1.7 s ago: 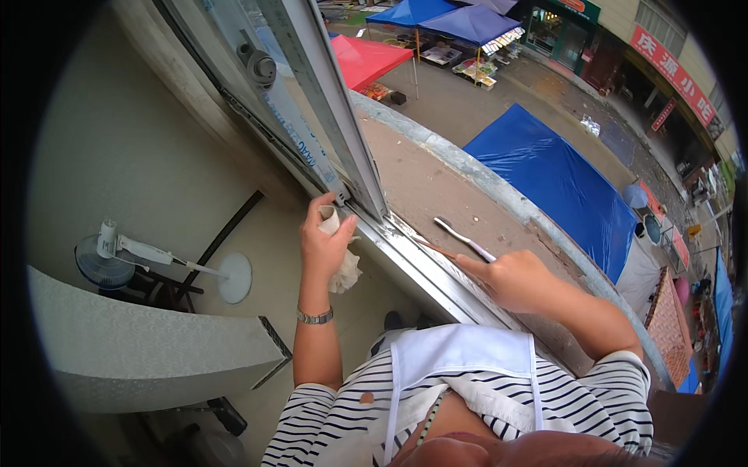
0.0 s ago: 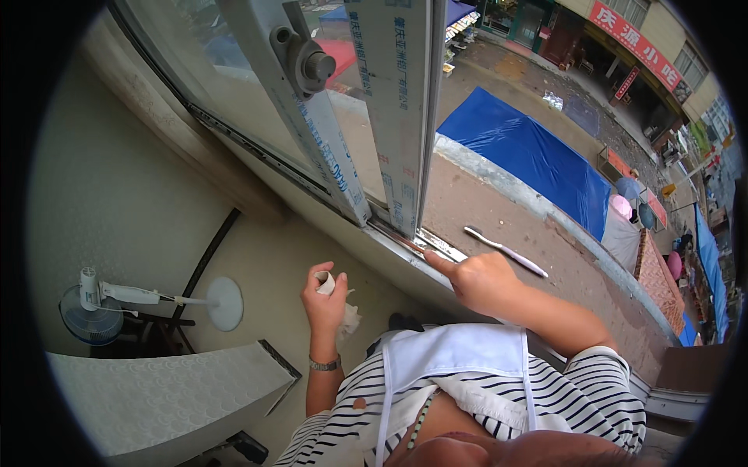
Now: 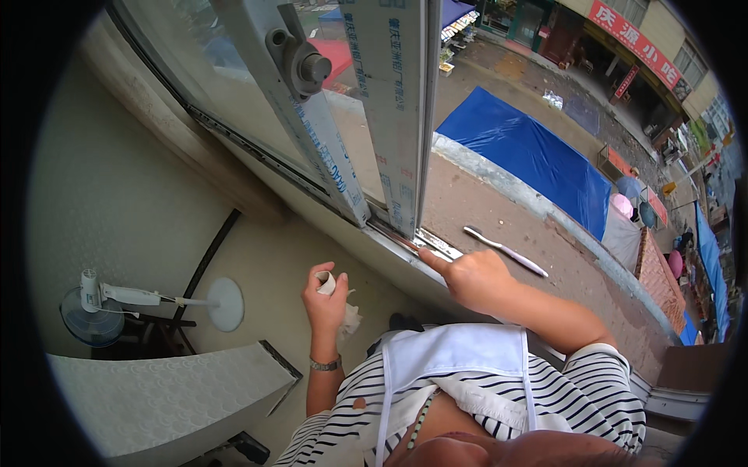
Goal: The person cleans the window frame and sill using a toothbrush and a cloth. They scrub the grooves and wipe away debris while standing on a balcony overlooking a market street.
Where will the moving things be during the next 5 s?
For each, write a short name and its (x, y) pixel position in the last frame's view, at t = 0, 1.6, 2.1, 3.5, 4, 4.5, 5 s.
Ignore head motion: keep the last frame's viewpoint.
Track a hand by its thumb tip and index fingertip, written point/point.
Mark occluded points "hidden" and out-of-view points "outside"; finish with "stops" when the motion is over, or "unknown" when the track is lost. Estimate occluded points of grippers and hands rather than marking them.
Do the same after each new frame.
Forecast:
white and lilac toothbrush: (505, 251) (503, 248) (503, 236) (441, 176) (451, 222) (408, 197) (472, 220)
brown wooden chopstick: (399, 239) (383, 305) (386, 281) (383, 263) (367, 267) (353, 251) (350, 224)
nearly empty tissue roll: (335, 300) (387, 327) (395, 306) (384, 279) (377, 280) (387, 278) (376, 253)
sliding window sash with brush seal and peeling tape: (376, 105) (376, 105) (376, 105) (376, 105) (376, 105) (376, 105) (352, 73)
left hand: (343, 276)/(333, 266) (369, 299)/(369, 298) (381, 276)/(377, 275) (379, 258)/(371, 259) (367, 263)/(359, 260) (369, 249)/(360, 243) (391, 217)/(351, 197)
right hand: (454, 281)/(423, 250) (517, 265)/(526, 250) (525, 255)/(523, 247) (460, 199)/(452, 199) (477, 250)/(470, 252) (427, 229)/(422, 228) (497, 244)/(491, 244)

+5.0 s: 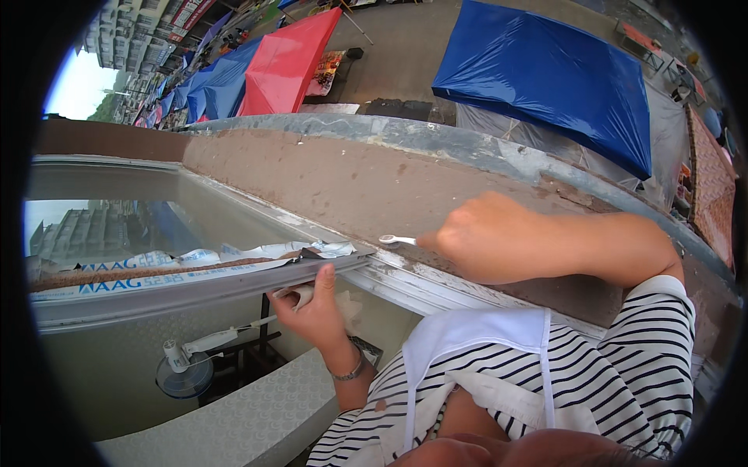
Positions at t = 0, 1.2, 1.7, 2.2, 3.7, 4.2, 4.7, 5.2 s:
white and lilac toothbrush: (413, 241) (364, 239) (392, 243) (374, 242) (418, 260) (407, 261) (390, 251) (356, 260)
brown wooden chopstick: (289, 288) (287, 245) (243, 213) (201, 183) (303, 332) (323, 337) (339, 337) (357, 338)
nearly empty tissue roll: (324, 304) (286, 275) (239, 260) (219, 233) (333, 360) (350, 364) (359, 365) (367, 363)
sliding window sash with round latch: (140, 239) (149, 278) (145, 261) (144, 265) (170, 257) stops
sliding window sash with brush seal and peeling tape: (164, 233) (139, 227) (115, 239) (114, 240) (198, 242) stops
left hand: (328, 262)/(284, 259) (287, 246)/(277, 255) (244, 231)/(202, 238) (226, 212)/(187, 238) (318, 329)/(298, 317) (336, 335)/(320, 326) (349, 337)/(333, 328) (365, 340)/(350, 331)
right hand: (460, 254)/(456, 252) (402, 255)/(390, 244) (442, 246)/(417, 242) (405, 242)/(392, 240) (450, 256)/(427, 253) (453, 259)/(425, 259) (425, 255)/(405, 249) (385, 260)/(370, 256)

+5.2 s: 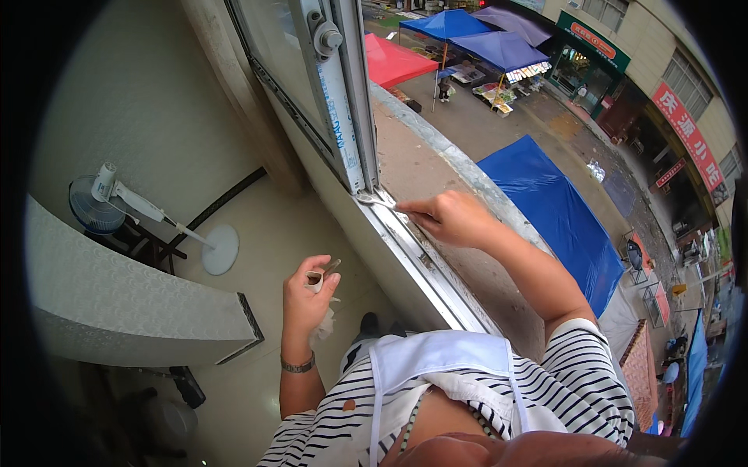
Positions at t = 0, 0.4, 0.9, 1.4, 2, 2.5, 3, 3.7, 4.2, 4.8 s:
white and lilac toothbrush: (392, 205) (433, 271) (386, 212) (443, 251) (376, 211) (421, 212) (461, 280) (415, 226) (414, 211) (493, 298)
brown wooden chopstick: (330, 269) (324, 286) (357, 289) (352, 291) (358, 296) (345, 293) (363, 288) (367, 297) (364, 298) (383, 290)
nearly empty tissue roll: (319, 297) (313, 310) (341, 305) (337, 308) (342, 308) (331, 308) (347, 300) (349, 307) (346, 309) (363, 299)
left hand: (335, 275)/(328, 259) (329, 296)/(320, 281) (360, 295)/(351, 277) (353, 299)/(345, 283) (359, 303)/(352, 288) (346, 303)/(340, 289) (364, 297)/(359, 282) (365, 304)/(359, 289) (364, 306)/(358, 290) (380, 299)/(376, 281)
right hand: (414, 218)/(401, 211) (468, 293)/(447, 279) (403, 220)/(391, 212) (469, 259)/(452, 252) (404, 240)/(389, 221) (437, 230)/(425, 217) (488, 291)/(467, 281) (444, 253)/(425, 234) (432, 226)/(418, 213) (508, 321)/(502, 295)

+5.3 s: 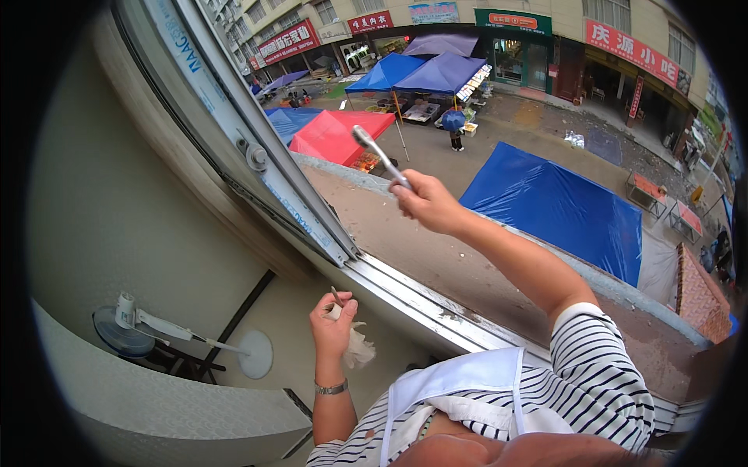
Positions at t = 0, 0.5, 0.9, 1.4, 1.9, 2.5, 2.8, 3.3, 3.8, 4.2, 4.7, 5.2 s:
white and lilac toothbrush: (389, 166) (306, 175) (334, 174) (333, 188) (324, 193) (309, 183) (296, 191) (293, 185) (405, 193) (355, 227) (355, 234) (356, 242)
brown wooden chopstick: (337, 297) (293, 242) hidden hidden hidden hidden hidden hidden (314, 292) hidden hidden hidden
nearly empty tissue roll: (349, 335) (312, 278) (318, 281) (358, 278) hidden hidden hidden hidden hidden hidden hidden hidden
sliding window sash with brush seal and peeling tape: (263, 128) (228, 127) (229, 122) (244, 128) (220, 127) (249, 147) (268, 147) (278, 149) (265, 167) (261, 165) (264, 164) (279, 156)
left hand: (353, 301)/(348, 297) (312, 245)/(301, 248) (347, 271)/(318, 251) (380, 272)/(358, 252) (360, 257)/(353, 240) (348, 257)/(346, 241) (357, 263)/(345, 248) (375, 261)/(346, 243) (366, 269)/(332, 255) (371, 277)/(345, 265) (377, 283)/(354, 266) (379, 265)/(362, 257)
right hand: (390, 192)/(393, 195) (307, 191)/(296, 185) (333, 196)/(320, 200) (348, 217)/(330, 201) (331, 242)/(326, 202) (325, 237)/(320, 202) (315, 242)/(315, 202) (300, 248)/(319, 204) (406, 210)/(411, 206) (375, 238)/(374, 240) (325, 240)/(319, 239) (400, 257)/(400, 258)

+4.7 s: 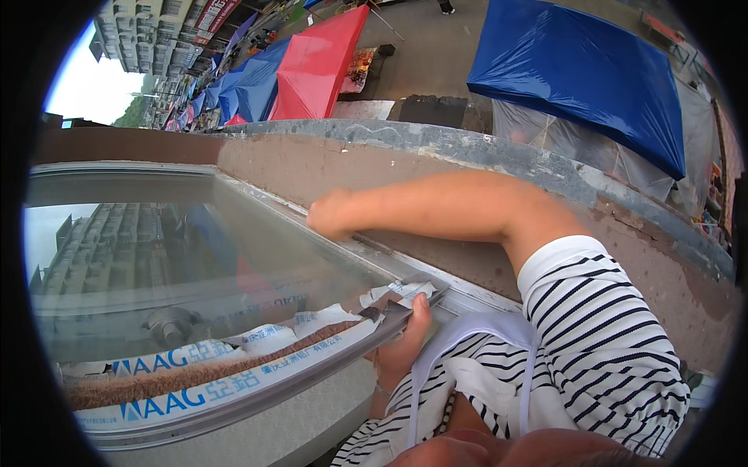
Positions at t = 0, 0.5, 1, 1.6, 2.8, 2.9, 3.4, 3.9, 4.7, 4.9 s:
white and lilac toothbrush: (371, 228) (376, 240) (381, 251) (388, 253) (404, 256) (363, 238) (363, 240) (353, 236) (339, 230) (400, 255)
sliding window sash with brush seal and peeling tape: (193, 280) (193, 274) (200, 281) (197, 280) (209, 272) (197, 274) stops
right hand: (341, 232)/(335, 231) (441, 255)/(442, 250) (420, 264)/(418, 262) (430, 260)/(429, 255) (443, 274)/(446, 270) (408, 261)/(405, 258) (410, 260)/(409, 256) (451, 252)/(452, 247) (380, 244)/(376, 242) (444, 254)/(442, 253)

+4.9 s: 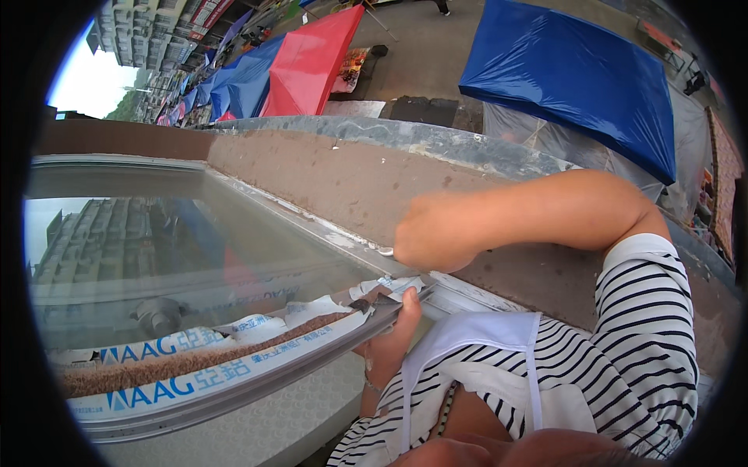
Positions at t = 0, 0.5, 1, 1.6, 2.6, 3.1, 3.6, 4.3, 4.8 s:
white and lilac toothbrush: (389, 252) (347, 234) (445, 266) (472, 288) (505, 295) (491, 297) (487, 294) (472, 262) (402, 249)
brown wooden chopstick: hidden hidden hidden (360, 345) (322, 301) (306, 281) (298, 294) (288, 275) (320, 322)
nearly empty tissue roll: hidden hidden hidden (378, 328) (363, 294) (349, 291) (349, 313) (314, 286) (376, 346)
sliding window sash with brush seal and peeling tape: (187, 269) (214, 264) (210, 279) (191, 330) (168, 361) (190, 289) (182, 320) (155, 298) (194, 314)
left hand: (411, 294)/(377, 286) (405, 295)/(375, 292) (400, 295)/(376, 293) (402, 288)/(365, 287) (394, 262)/(341, 263) (340, 246)/(304, 254) (332, 267)/(318, 282) (318, 247)/(299, 272) (350, 309)/(344, 323)
right hand: (434, 252)/(431, 251) (383, 248)/(380, 244) (492, 272)/(486, 267) (514, 309)/(508, 296) (551, 306)/(524, 295) (537, 306)/(528, 296) (534, 304)/(522, 296) (518, 272)/(486, 260) (443, 254)/(414, 246)

